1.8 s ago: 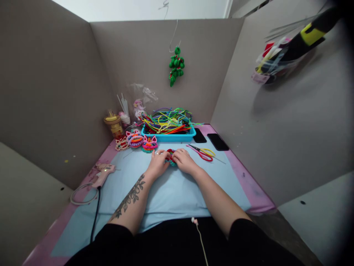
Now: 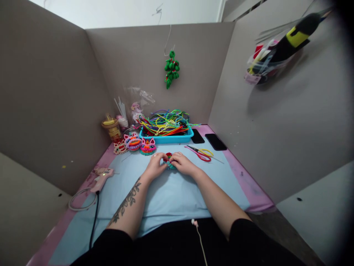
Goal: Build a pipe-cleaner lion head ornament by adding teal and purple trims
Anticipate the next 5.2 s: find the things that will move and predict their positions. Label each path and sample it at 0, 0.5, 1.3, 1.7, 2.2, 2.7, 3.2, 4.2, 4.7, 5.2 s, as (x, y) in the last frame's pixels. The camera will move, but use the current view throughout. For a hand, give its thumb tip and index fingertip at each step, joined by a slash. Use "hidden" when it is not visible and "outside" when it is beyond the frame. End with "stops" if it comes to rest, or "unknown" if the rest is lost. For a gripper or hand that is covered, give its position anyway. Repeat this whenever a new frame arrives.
teal, red and purple pipe-cleaner lion head: (169, 161) (169, 162) (168, 163) (167, 159) (167, 159) (165, 159) (166, 159) (166, 155) (168, 152) (170, 151)
left hand: (166, 164)/(168, 161) (169, 163)/(169, 161) (169, 162)/(168, 160) (170, 166)/(167, 150) (170, 166)/(167, 150) (162, 151)/(164, 151) (165, 155)/(166, 153) (153, 146)/(161, 150) (165, 154)/(165, 151) (166, 155)/(166, 151)
right hand: (172, 163)/(170, 164) (172, 160)/(170, 163) (170, 163)/(167, 165) (171, 156)/(171, 156) (173, 156)/(173, 159) (171, 159)/(169, 158) (172, 155)/(173, 155) (173, 152)/(173, 154) (173, 152)/(173, 152) (173, 156)/(175, 149)

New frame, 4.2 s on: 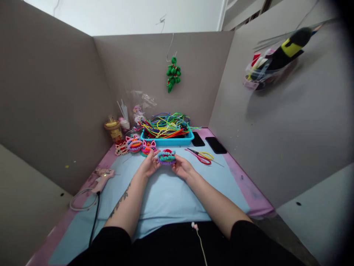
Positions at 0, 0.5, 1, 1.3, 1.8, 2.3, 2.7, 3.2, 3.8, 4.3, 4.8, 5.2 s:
left hand: (154, 148)/(162, 152) (165, 156)/(165, 153) (167, 157)/(167, 153) (164, 155)/(165, 154) (158, 153)/(163, 153) (160, 156)/(164, 153) (161, 155)/(164, 153) (161, 155)/(162, 151) (168, 162)/(166, 153) (172, 164)/(170, 153) (171, 161)/(170, 154) (168, 157)/(169, 154)

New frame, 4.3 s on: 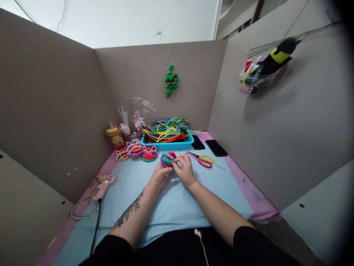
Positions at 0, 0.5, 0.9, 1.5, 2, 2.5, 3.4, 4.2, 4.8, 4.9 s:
left hand: (173, 169)/(170, 157) (172, 166)/(171, 158) (169, 161)/(170, 158) (162, 158)/(167, 158) (160, 158)/(166, 157) (153, 157)/(165, 156) (162, 165)/(160, 157) (169, 173)/(166, 158) stops
right hand: (174, 163)/(174, 163) (174, 162)/(174, 163) (172, 164)/(172, 165) (172, 164)/(172, 166) (180, 159)/(179, 157) (178, 156)/(176, 156) (180, 162)/(179, 156) (177, 170)/(173, 157) stops

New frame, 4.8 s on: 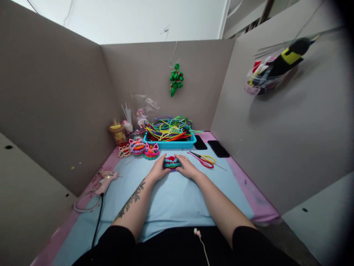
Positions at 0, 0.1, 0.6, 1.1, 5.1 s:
left hand: (170, 170)/(167, 155) (170, 170)/(166, 154) (165, 167)/(161, 154) (169, 172)/(169, 159) (175, 173)/(176, 166)
right hand: (177, 169)/(174, 155) (177, 169)/(175, 155) (187, 149)/(189, 144) (173, 134)/(173, 136) (186, 95)/(185, 94)

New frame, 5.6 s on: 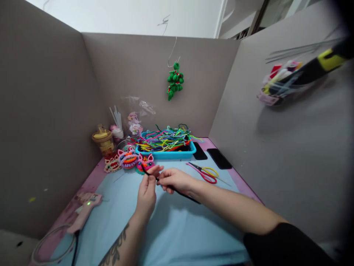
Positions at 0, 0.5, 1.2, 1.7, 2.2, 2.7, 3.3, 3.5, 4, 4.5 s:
black pipe cleaner: (170, 188) (155, 192) (136, 196) (137, 197) (135, 211) (130, 228) (131, 224) (131, 221) (133, 222) (133, 229)
left hand: (154, 175)/(159, 170) (138, 169)/(138, 156) (165, 182)/(165, 184) (166, 182)/(166, 186) (170, 185)/(172, 185) (175, 184)/(176, 184) (170, 184)/(172, 186) (170, 185)/(172, 187) (171, 185)/(173, 187) (173, 184)/(174, 187)
right hand: (159, 181)/(162, 182) (170, 186)/(169, 188) (173, 184)/(170, 184) (174, 185)/(172, 186) (176, 184)/(175, 187) (177, 179)/(177, 182) (176, 184)/(174, 184) (176, 186)/(173, 186) (178, 184)/(176, 186) (179, 182)/(179, 184)

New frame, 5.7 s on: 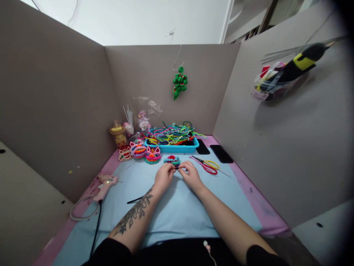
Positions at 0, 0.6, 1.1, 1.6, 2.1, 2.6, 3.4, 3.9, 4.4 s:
black pipe cleaner: (145, 196) (146, 190) (148, 186) (154, 192) (152, 190) (148, 185) (154, 184) stops

